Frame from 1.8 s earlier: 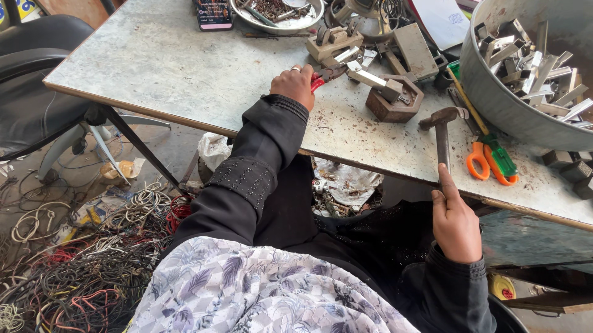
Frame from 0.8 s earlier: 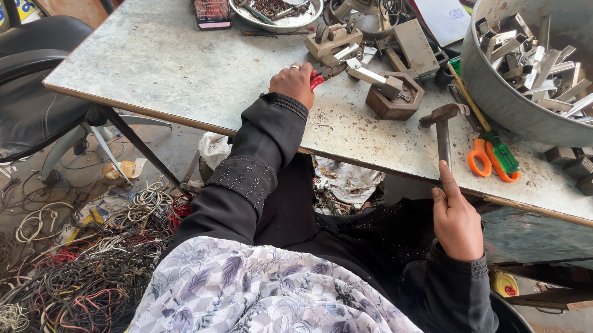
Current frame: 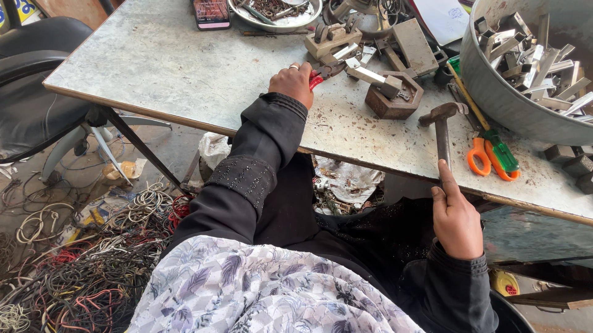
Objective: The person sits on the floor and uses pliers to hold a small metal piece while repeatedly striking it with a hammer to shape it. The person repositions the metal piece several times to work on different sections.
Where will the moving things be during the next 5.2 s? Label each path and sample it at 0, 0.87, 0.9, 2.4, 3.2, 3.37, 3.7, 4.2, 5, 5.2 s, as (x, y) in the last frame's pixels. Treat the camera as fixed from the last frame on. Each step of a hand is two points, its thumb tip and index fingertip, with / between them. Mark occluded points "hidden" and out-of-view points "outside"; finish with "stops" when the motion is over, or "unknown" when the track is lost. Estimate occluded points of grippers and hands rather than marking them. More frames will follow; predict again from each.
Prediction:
left hand: (307, 87)/(304, 73) (306, 88)/(305, 74) (306, 87)/(305, 74) (305, 88)/(304, 74) (305, 86)/(309, 64) (306, 86)/(309, 63) (307, 80)/(311, 60) stops

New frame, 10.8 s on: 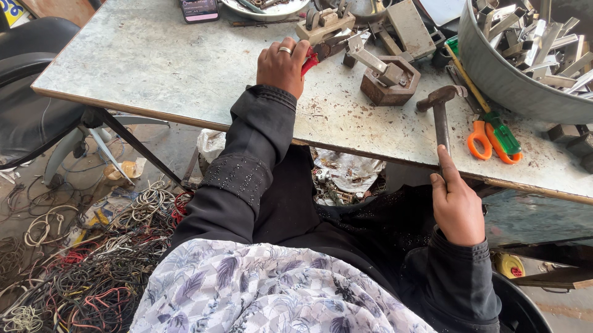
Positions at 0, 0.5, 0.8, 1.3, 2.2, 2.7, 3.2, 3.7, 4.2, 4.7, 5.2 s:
claw hammer: (441, 124) (441, 124) (440, 124) (436, 128) (424, 89) (421, 83) (416, 93) (425, 125) (449, 112) (416, 95) (419, 112)
red-handled pliers: (315, 55) (315, 55) (315, 55) (316, 54) (320, 56) (323, 60) (322, 66) (312, 63) (310, 65) stops
left hand: (300, 65)/(305, 42) (301, 66)/(305, 42) (301, 65)/(306, 41) (299, 62)/(306, 41) (295, 52)/(305, 39) (302, 52)/(311, 41) (305, 57)/(313, 47) (298, 63)/(299, 55) (298, 62)/(297, 61) stops
right hand: (433, 175)/(443, 146) (433, 175)/(443, 146) (433, 175)/(443, 146) (433, 176)/(450, 144) (431, 147)/(438, 108) (425, 141)/(439, 98) (421, 147)/(429, 116) (424, 174)/(435, 147) (451, 173)/(470, 136) (423, 151)/(436, 116) (459, 161)/(465, 144)

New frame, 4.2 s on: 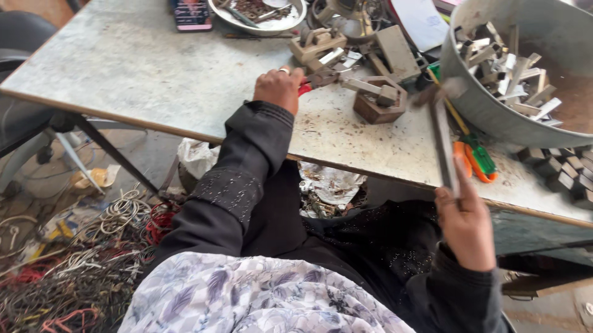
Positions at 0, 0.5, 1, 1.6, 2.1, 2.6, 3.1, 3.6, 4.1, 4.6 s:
claw hammer: (442, 137) (410, 118) (413, 135) (417, 155) (413, 159) (412, 162) (484, 151) (471, 114) (410, 116) (523, 162)
right hand: (444, 195)/(461, 160) (416, 171)/(428, 139) (449, 183)/(454, 167) (418, 205)/(434, 173) (414, 211)/(428, 180) (413, 208)/(426, 179) (450, 157)/(446, 156) (461, 186)/(481, 155) (414, 174)/(423, 139) (449, 175)/(463, 156)

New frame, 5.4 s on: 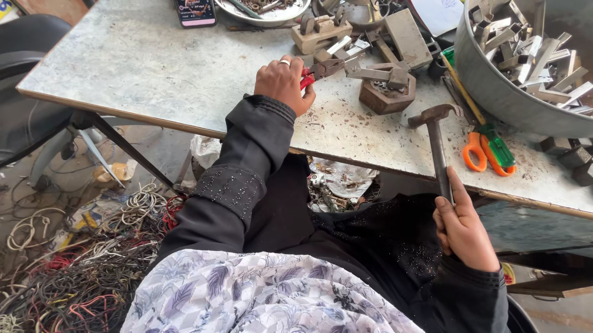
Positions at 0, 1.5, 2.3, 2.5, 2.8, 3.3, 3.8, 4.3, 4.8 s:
claw hammer: (437, 150) (440, 155) (440, 156) (443, 154) (484, 134) (431, 114) (449, 143) (549, 162) (430, 148)
red-handled pliers: (311, 74) (314, 80) (319, 81) (319, 81) (320, 82) (318, 84) (323, 82) (323, 83) (317, 90)
metal bracket with block end: (376, 74) (380, 84) (381, 84) (382, 83) (382, 85) (377, 83) (382, 82) (383, 81) (378, 79)
left hand: (308, 88)/(295, 70) (312, 100)/(301, 91) (322, 100)/(302, 90) (322, 99)/(302, 87) (320, 100)/(303, 87) (314, 96)/(295, 82) (314, 96)/(298, 84) (313, 94)/(297, 85) (309, 87)/(302, 83)
right hand: (439, 202)/(448, 170) (438, 204)/(450, 173) (436, 204)/(446, 176) (438, 200)/(449, 172) (471, 201)/(486, 174) (446, 168)/(458, 142) (450, 161)/(460, 134) (458, 155)/(478, 119) (430, 195)/(441, 168)

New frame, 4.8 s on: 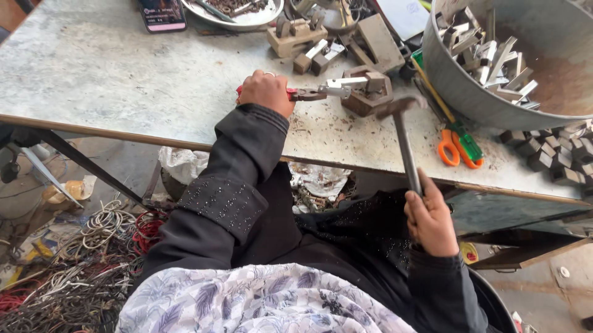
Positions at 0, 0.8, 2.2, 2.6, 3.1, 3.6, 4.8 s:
claw hammer: (406, 148) (396, 98) (410, 153) (565, 162) (442, 93) (409, 119) (412, 147)
right hand: (409, 193)/(416, 167) (416, 150)/(420, 130) (419, 198)/(419, 181) (503, 190)/(495, 190) (442, 161)/(448, 130) (412, 164)/(421, 130) (411, 197)/(426, 168)

